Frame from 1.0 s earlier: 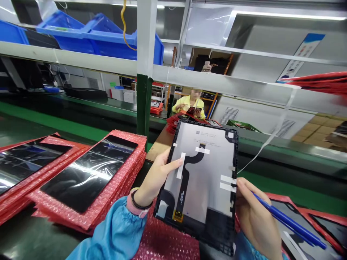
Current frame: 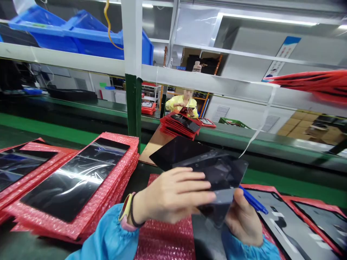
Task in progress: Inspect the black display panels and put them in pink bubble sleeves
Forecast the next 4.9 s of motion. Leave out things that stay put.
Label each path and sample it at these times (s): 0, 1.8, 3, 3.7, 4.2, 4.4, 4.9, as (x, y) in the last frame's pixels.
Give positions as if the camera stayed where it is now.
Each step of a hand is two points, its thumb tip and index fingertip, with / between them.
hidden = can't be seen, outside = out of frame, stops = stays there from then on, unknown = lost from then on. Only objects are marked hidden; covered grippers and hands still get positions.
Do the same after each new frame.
black display panel: (203, 170) (165, 147) (176, 157) (171, 170) (167, 168) (168, 176) (178, 193)
blue pen: (254, 201) hidden (230, 221) (244, 234) (256, 240) (245, 229) (233, 229)
left hand: (192, 202)/(217, 201) (132, 167)/(137, 167) (127, 143)/(127, 144) (130, 142)/(128, 145) (130, 141)/(128, 149) (137, 144)/(135, 151) (146, 147)/(153, 157)

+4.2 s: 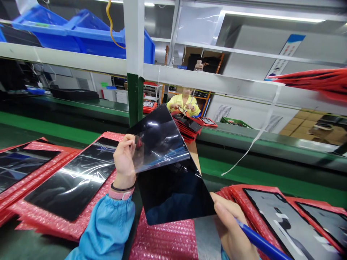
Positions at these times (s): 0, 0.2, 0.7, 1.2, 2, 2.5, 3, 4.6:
black display panel: (169, 168) (170, 176) (181, 193) (181, 192) (185, 182) (199, 186) (213, 198) (206, 204)
blue pen: (261, 242) (250, 231) (238, 231) (217, 206) (213, 220) (260, 247) (288, 229) (261, 194)
left hand: (132, 141)/(130, 149) (139, 144)/(138, 150) (149, 147)/(155, 157) (152, 153)/(159, 161) (158, 164)/(163, 169) (170, 178)/(179, 176) (186, 189)/(163, 148) (193, 191)/(194, 159)
right hand: (216, 205)/(204, 196) (207, 196)/(199, 192) (197, 192)/(191, 177) (191, 198)/(220, 168) (195, 200)/(214, 192) (216, 207)/(217, 226) (243, 200)/(259, 223) (231, 175)/(244, 178)

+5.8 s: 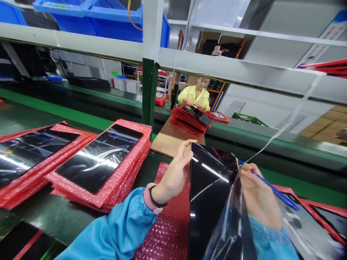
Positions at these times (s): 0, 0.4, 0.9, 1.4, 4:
black display panel: (217, 206) (209, 218) (171, 219) (171, 218) (107, 167)
blue pen: (257, 194) (252, 195) (224, 193) (226, 212) hidden
pink bubble sleeve: (165, 220) (165, 220) (165, 220) (165, 220) (98, 171)
stack of panels in pink bubble sleeves: (103, 166) (103, 166) (103, 166) (103, 166) (98, 177)
left hand: (194, 152)/(194, 142) (190, 157)/(191, 150) (167, 169)/(171, 168) (154, 190)/(153, 178) (94, 150)/(99, 163)

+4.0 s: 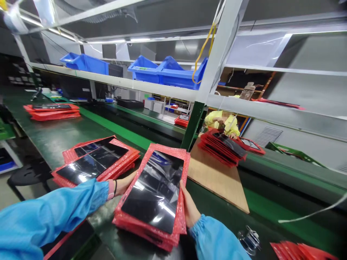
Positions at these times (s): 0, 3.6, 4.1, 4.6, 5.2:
black display panel: (156, 189) (226, 147) hidden hidden hidden
stack of panels in pink bubble sleeves: (155, 199) (223, 157) (227, 161) stops
stack of panels in pink bubble sleeves: (89, 170) (89, 170) (89, 170) (106, 170) (127, 199)
black display panel: (88, 165) (88, 165) (88, 165) (101, 163) (126, 187)
right hand: (177, 180)/(165, 186) (224, 145)/(225, 142) (186, 166)/(183, 168) (122, 171)/(117, 175) (141, 175)/(137, 181)

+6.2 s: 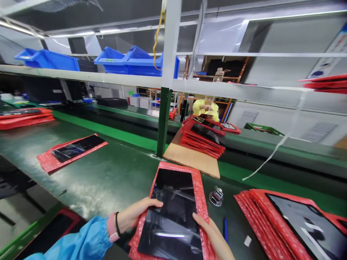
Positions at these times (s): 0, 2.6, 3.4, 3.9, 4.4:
stack of panels in pink bubble sleeves: (172, 220) (162, 216) stops
black display panel: (172, 215) (201, 216) (190, 192) (211, 164) (231, 172)
left hand: (163, 204)/(165, 207) (169, 238)/(184, 221) (181, 163)/(186, 161) (215, 210)/(217, 212) (187, 144)/(185, 148)
right hand: (194, 211)/(192, 209) (225, 212)/(218, 201) (229, 172)/(205, 173) (241, 180)/(209, 171) (268, 198)/(230, 172)

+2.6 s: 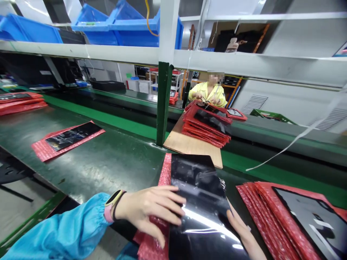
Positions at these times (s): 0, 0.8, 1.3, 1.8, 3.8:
black display panel: (202, 209) (196, 187) (220, 156) (242, 164) (202, 164)
left hand: (167, 241)/(184, 224) (183, 158)/(189, 155) (222, 219)/(225, 220) (191, 136)/(187, 140) (162, 126)/(163, 127)
right hand: (230, 211)/(222, 196) (241, 170)/(210, 170) (257, 182)/(215, 166) (289, 203)/(239, 167) (228, 192)/(222, 185)

